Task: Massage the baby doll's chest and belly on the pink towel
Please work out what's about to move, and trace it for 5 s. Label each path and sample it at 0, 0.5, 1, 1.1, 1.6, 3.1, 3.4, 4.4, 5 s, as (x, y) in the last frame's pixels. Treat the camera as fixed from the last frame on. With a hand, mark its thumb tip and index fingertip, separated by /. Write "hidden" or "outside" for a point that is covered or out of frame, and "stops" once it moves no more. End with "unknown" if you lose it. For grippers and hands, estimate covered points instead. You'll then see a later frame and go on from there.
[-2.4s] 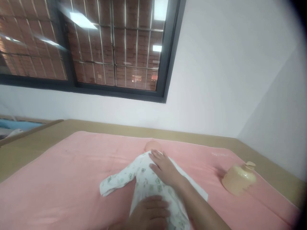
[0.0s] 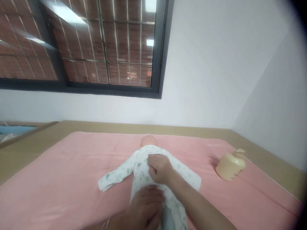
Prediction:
left hand: (159, 214)/(165, 212) (160, 212)/(166, 216) (159, 212)/(164, 216) (158, 212)/(166, 214) (159, 213)/(167, 216) (140, 160)/(137, 160) (143, 151)/(142, 151) (146, 148)/(143, 154) (150, 150)/(145, 157)
right hand: (151, 167)/(145, 166) (145, 166)/(145, 153) (144, 166)/(138, 159) (145, 166)/(143, 154) (145, 166)/(143, 155) (157, 154)/(156, 159) (156, 151)/(156, 152) (151, 150)/(156, 156) (153, 149)/(155, 158)

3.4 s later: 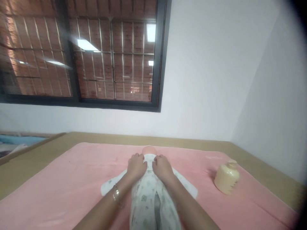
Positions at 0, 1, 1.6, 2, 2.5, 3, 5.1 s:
baby doll in white patterned onesie: (152, 188) (152, 189) (153, 191) (151, 194) (154, 198) (152, 196) (154, 193)
left hand: (144, 161)/(144, 161) (147, 158)/(144, 164) (150, 160)/(146, 167) (149, 158)/(145, 163) (151, 163)/(148, 163) (150, 162)/(146, 165) (151, 167)/(145, 169)
right hand: (156, 161)/(156, 162) (152, 159)/(156, 166) (153, 159)/(156, 169) (152, 166)/(156, 168) (156, 158)/(159, 163) (151, 167)/(151, 166) (155, 164)/(157, 171)

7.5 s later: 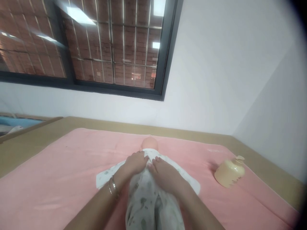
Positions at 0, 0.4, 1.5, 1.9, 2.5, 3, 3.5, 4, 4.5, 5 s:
left hand: (147, 158)/(146, 160) (148, 158)/(146, 158) (149, 153)/(144, 155) (149, 152)/(144, 154) (149, 152)/(144, 155) (149, 152)/(143, 154) (150, 155)/(144, 158) (151, 158)/(144, 158) (153, 161)/(146, 158) (150, 160)/(146, 159)
right hand: (150, 164)/(149, 162) (155, 158)/(154, 159) (154, 153)/(156, 156) (153, 153)/(156, 155) (153, 153)/(156, 156) (154, 161)/(156, 163) (154, 154)/(155, 160) (155, 153)/(157, 159) (156, 152)/(156, 157) (153, 154)/(154, 160)

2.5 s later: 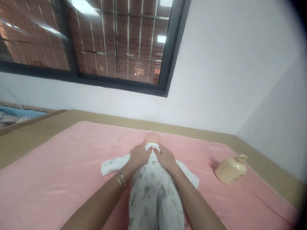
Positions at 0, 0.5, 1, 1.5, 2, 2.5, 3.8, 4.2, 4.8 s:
left hand: (151, 146)/(146, 149) (151, 146)/(145, 148) (153, 149)/(146, 151) (153, 152)/(146, 152) (155, 154)/(148, 152) (152, 154)/(148, 153) (154, 153)/(147, 156) (154, 151)/(149, 155) (153, 151)/(147, 154)
right hand: (155, 148)/(158, 150) (156, 154)/(158, 156) (157, 147)/(157, 154) (157, 147)/(159, 153) (158, 146)/(157, 151) (156, 148)/(156, 154) (157, 146)/(157, 153) (153, 150)/(156, 159) (154, 150)/(157, 157)

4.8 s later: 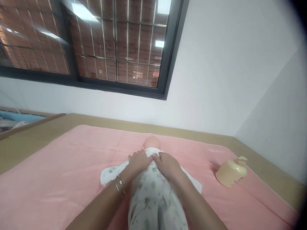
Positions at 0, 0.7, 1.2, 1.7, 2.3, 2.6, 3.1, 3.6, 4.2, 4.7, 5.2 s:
left hand: (154, 155)/(147, 158) (153, 149)/(146, 152) (152, 149)/(146, 153) (152, 152)/(148, 157) (151, 154)/(147, 157) (150, 154)/(147, 156) (149, 155)/(147, 157) (152, 158)/(147, 156) (152, 159)/(148, 154) (159, 162)/(149, 153) (157, 163)/(148, 151)
right hand: (155, 154)/(158, 161) (154, 147)/(158, 152) (154, 148)/(158, 154) (155, 151)/(158, 157) (156, 150)/(158, 160) (155, 151)/(158, 161) (155, 153)/(158, 159) (156, 150)/(158, 159) (153, 153)/(155, 160) (156, 149)/(157, 160) (156, 149)/(156, 159)

